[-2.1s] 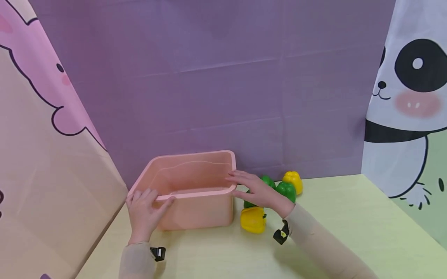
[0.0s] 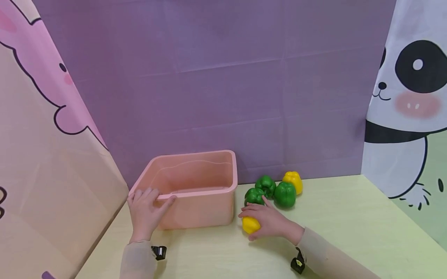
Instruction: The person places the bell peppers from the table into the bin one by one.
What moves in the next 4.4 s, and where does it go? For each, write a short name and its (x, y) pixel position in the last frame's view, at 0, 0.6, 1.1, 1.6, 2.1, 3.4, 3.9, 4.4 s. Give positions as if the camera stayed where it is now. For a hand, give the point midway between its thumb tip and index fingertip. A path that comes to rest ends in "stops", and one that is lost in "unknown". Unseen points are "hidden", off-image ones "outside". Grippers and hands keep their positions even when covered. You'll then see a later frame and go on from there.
yellow bell pepper: (252, 223) (253, 225) (253, 225) (255, 225) (255, 223) (256, 206) (258, 193) (253, 183)
right hand: (238, 225) (239, 225) (241, 226) (242, 225) (242, 224) (243, 206) (244, 194) (240, 185)

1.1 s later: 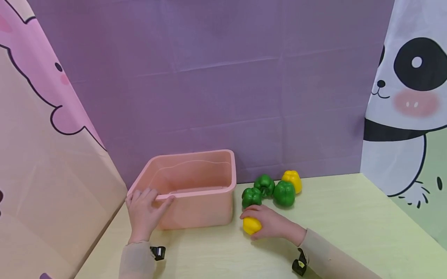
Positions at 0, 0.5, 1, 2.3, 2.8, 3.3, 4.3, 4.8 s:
yellow bell pepper: (252, 225) (254, 224) (254, 223) (255, 205) (257, 192) (252, 182) (237, 162) (231, 159)
right hand: (240, 225) (241, 225) (241, 223) (242, 206) (243, 193) (239, 184) (224, 164) (219, 161)

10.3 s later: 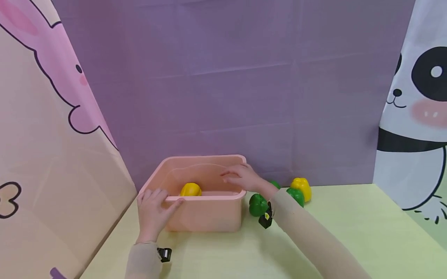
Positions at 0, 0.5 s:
right hand: (217, 176) (233, 183)

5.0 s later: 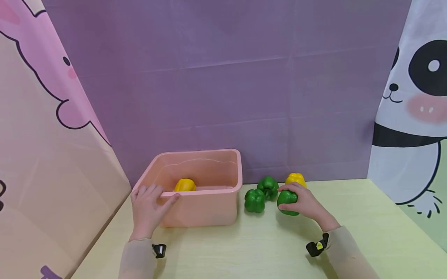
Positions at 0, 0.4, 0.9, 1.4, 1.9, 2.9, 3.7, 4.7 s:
green bell pepper: (288, 202) (288, 203) (289, 204) (289, 203) (290, 204) (285, 196) (276, 183) (259, 168)
right hand: (271, 197) (271, 197) (271, 198) (272, 197) (272, 198) (268, 192) (259, 181) (243, 166)

